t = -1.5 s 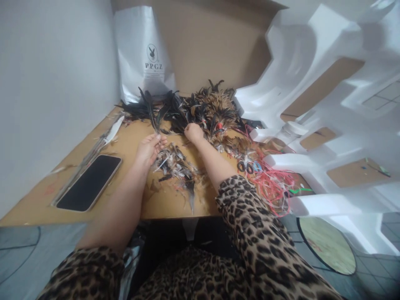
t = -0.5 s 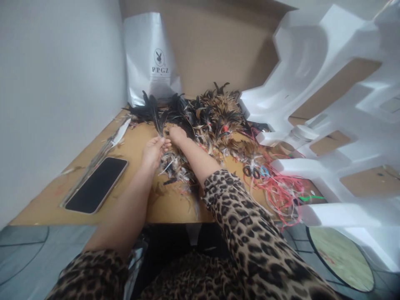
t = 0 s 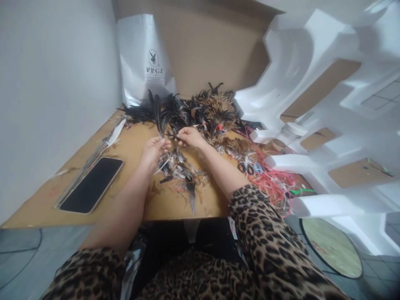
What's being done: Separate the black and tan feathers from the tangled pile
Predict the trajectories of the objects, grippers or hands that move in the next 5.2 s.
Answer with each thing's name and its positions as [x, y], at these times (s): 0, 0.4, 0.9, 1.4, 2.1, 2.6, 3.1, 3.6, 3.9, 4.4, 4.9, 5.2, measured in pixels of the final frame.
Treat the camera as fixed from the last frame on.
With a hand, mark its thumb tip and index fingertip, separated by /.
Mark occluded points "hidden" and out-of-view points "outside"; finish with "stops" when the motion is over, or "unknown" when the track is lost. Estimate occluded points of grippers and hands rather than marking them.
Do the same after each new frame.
bunch of long black feathers: [159, 115] [187, 124] [191, 125] [160, 110] [155, 112] [153, 112] [155, 114] [155, 113] stops
single black feather: [174, 132] [191, 126] [193, 127] [181, 127] [176, 132] [173, 135] stops
clump of black and tan feathers: [194, 112] [194, 112] [194, 112] [194, 112] [194, 112] [190, 108] [188, 107] [199, 88] [197, 95] [188, 119] [186, 115] [185, 119]
left hand: [165, 140]/[164, 141] [180, 149]/[177, 147] [180, 151]/[177, 149] [165, 140]/[162, 139] stops
right hand: [177, 136]/[178, 137] [183, 151]/[181, 151] [182, 149]/[181, 149] [194, 134]/[198, 130] [168, 133]/[165, 130] [188, 116]/[193, 112] [183, 118]/[186, 117] [196, 97]/[194, 98] [195, 106]/[193, 110] [194, 122]/[195, 124] [177, 131]/[183, 118] [187, 124]/[186, 120]

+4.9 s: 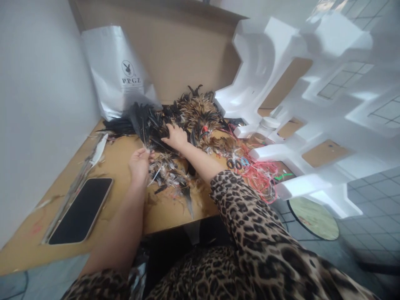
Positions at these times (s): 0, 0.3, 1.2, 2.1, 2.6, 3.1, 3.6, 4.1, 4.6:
bunch of long black feathers: [140, 125] [141, 124] [145, 125] [151, 125] [162, 129] [164, 127] [164, 125] [162, 126] [165, 124]
clump of black and tan feathers: [170, 122] [170, 127] [177, 127] stops
gray-black feather: [187, 197] [187, 197] [187, 197] [187, 197] [187, 197] [185, 195] [190, 171] [181, 149] [178, 150]
left hand: [150, 151]/[147, 150] [150, 150]/[148, 150] [152, 152]/[150, 151] [159, 153]/[157, 151] [169, 159]/[166, 156] [173, 156]/[170, 155] [176, 152]/[174, 152] stops
right hand: [164, 139]/[168, 126] [173, 131]/[171, 127] [192, 149]/[190, 146] [191, 148]/[191, 146] [196, 162]/[192, 160] [190, 205]/[194, 198] [199, 183]/[198, 185] [189, 147]/[188, 146] [185, 150]/[187, 151]

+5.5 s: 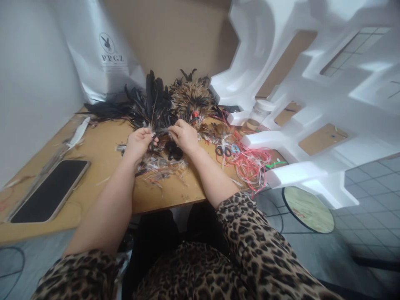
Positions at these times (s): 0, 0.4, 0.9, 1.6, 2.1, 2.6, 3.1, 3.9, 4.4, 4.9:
bunch of long black feathers: [153, 102] [135, 101] [143, 105] [164, 103] [160, 104] [162, 102] [157, 103] [151, 102] [148, 103] [137, 98]
gray-black feather: [161, 132] [162, 123] [156, 117] hidden hidden hidden hidden hidden hidden hidden
left hand: [157, 135]/[153, 134] [152, 131]/[149, 132] [162, 135]/[159, 136] [162, 138]/[162, 138] [162, 139]/[161, 140] [163, 140]/[164, 139] [162, 139]/[161, 139] [159, 136]/[159, 137] [156, 135]/[155, 135] [152, 131]/[152, 132]
right hand: [170, 131]/[169, 130] [171, 130]/[170, 132] [162, 130]/[164, 132] [160, 131]/[162, 134] [159, 132]/[162, 135] [159, 132]/[163, 136] [173, 127]/[171, 129] [182, 136]/[182, 138] [166, 141]/[169, 146] [175, 140]/[178, 144]

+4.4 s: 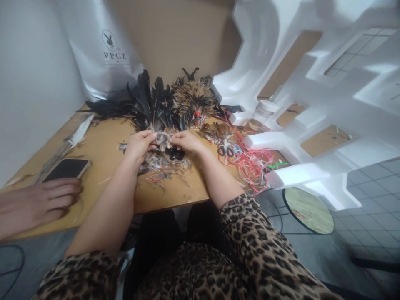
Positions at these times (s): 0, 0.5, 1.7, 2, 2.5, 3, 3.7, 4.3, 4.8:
bunch of long black feathers: [151, 102] [140, 96] [162, 105] [157, 104] [140, 98] [142, 100] [150, 103] [149, 101] [149, 109]
right hand: [169, 141]/[172, 145] [177, 139]/[180, 144] [168, 143]/[166, 144] [166, 145]/[162, 141] [175, 135]/[170, 134] [180, 143]/[178, 144] [188, 141]/[184, 137] [187, 136]/[186, 139] [186, 136]/[182, 135]

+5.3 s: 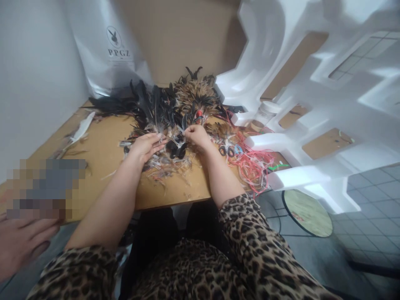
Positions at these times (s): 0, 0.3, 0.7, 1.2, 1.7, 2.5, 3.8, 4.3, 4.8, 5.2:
bunch of long black feathers: [151, 106] [152, 104] [154, 101] [163, 104] [166, 102] [181, 111] [181, 110] [181, 111] [181, 112] [166, 106]
left hand: [163, 136]/[161, 136] [163, 136]/[162, 136] [168, 134]/[167, 136] [170, 136]/[169, 138] [168, 135]/[168, 135] [172, 138]/[172, 139] [172, 138]/[171, 139] [172, 139]/[172, 139] [171, 137]/[170, 138] [169, 136]/[168, 135]
right hand: [184, 134]/[185, 136] [185, 124]/[187, 125] [177, 135]/[178, 138] [173, 135]/[173, 139] stops

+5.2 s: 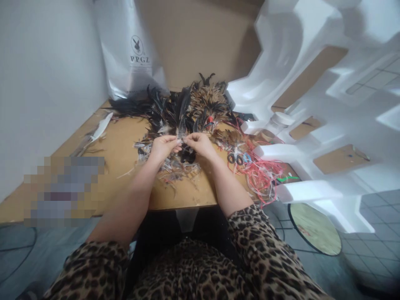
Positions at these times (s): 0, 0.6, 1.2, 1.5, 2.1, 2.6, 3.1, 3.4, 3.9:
bunch of long black feathers: [182, 112] [182, 116] [192, 134] [207, 146] [205, 129] [216, 128] [181, 110] [189, 111] [187, 112]
left hand: [183, 141]/[180, 140] [181, 143]/[179, 141] [177, 146]/[179, 147] [187, 150]/[189, 150] [182, 145]/[183, 144] [190, 152]/[192, 151] [177, 139]/[175, 137] [182, 142]/[180, 136] [183, 143]/[181, 142]
right hand: [184, 140]/[185, 142] [186, 142]/[186, 145] [179, 139]/[177, 141] [189, 141]/[187, 141] [184, 145]/[184, 147] [192, 146]/[193, 147] [177, 138]/[175, 139] [178, 136]/[180, 140] [183, 145]/[185, 147]

